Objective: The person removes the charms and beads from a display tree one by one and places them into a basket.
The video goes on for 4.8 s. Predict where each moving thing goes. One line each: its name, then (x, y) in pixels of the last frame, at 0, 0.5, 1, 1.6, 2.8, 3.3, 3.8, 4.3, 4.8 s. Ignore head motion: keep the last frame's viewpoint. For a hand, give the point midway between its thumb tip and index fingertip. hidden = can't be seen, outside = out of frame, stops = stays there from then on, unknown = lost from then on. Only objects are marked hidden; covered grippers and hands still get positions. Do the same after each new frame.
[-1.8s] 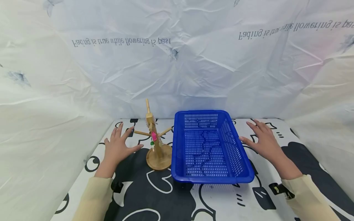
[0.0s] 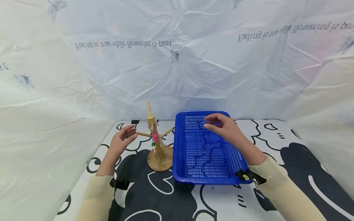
left hand: (135, 131) (140, 131) (142, 132) stops
right hand: (207, 123) (192, 125) (178, 125) (166, 127) (156, 127) stops

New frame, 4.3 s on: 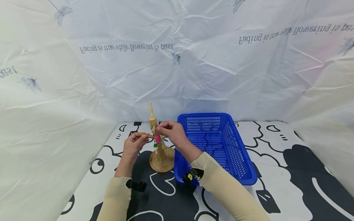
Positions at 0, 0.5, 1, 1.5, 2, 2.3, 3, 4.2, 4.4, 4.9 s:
pink charm keychain: (158, 139) (158, 140) (157, 141) (156, 142) (156, 143) (156, 144) (156, 145) (176, 144) (180, 145) (187, 147)
right hand: (157, 129) (157, 130) (157, 131) (157, 131) (157, 132) (157, 133) (157, 134) (177, 134) (182, 135) (189, 139)

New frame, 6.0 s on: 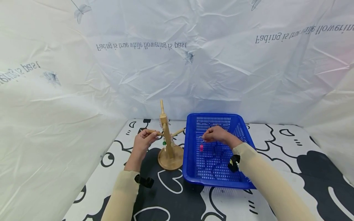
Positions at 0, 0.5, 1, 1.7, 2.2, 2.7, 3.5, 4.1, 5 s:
right hand: (204, 138) (206, 139) (208, 137) (211, 136) (214, 137) (216, 138) stops

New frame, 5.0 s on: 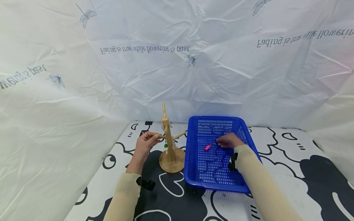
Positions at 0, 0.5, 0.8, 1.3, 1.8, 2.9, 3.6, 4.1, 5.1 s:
left hand: (159, 136) (158, 136) (159, 136) (159, 136) (159, 136) (158, 136) (159, 133) (165, 129) (170, 129)
right hand: (219, 142) (216, 137) (216, 133) (209, 129) (198, 130) (185, 132) (184, 139) (178, 146) (170, 150)

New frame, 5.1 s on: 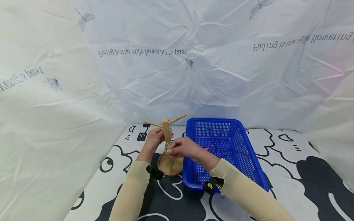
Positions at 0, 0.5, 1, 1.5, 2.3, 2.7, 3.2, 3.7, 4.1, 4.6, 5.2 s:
left hand: (168, 131) (167, 129) (154, 127) (154, 123) stops
right hand: (168, 153) (168, 152) (168, 153) (168, 153) (168, 152) (170, 148) (174, 145) (174, 144) (172, 145) stops

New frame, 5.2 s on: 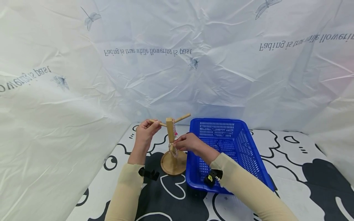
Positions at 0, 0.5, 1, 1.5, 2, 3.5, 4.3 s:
pale translucent bead bracelet: (174, 150) (173, 152) (173, 153) (172, 154) (172, 154) (173, 155) (179, 157)

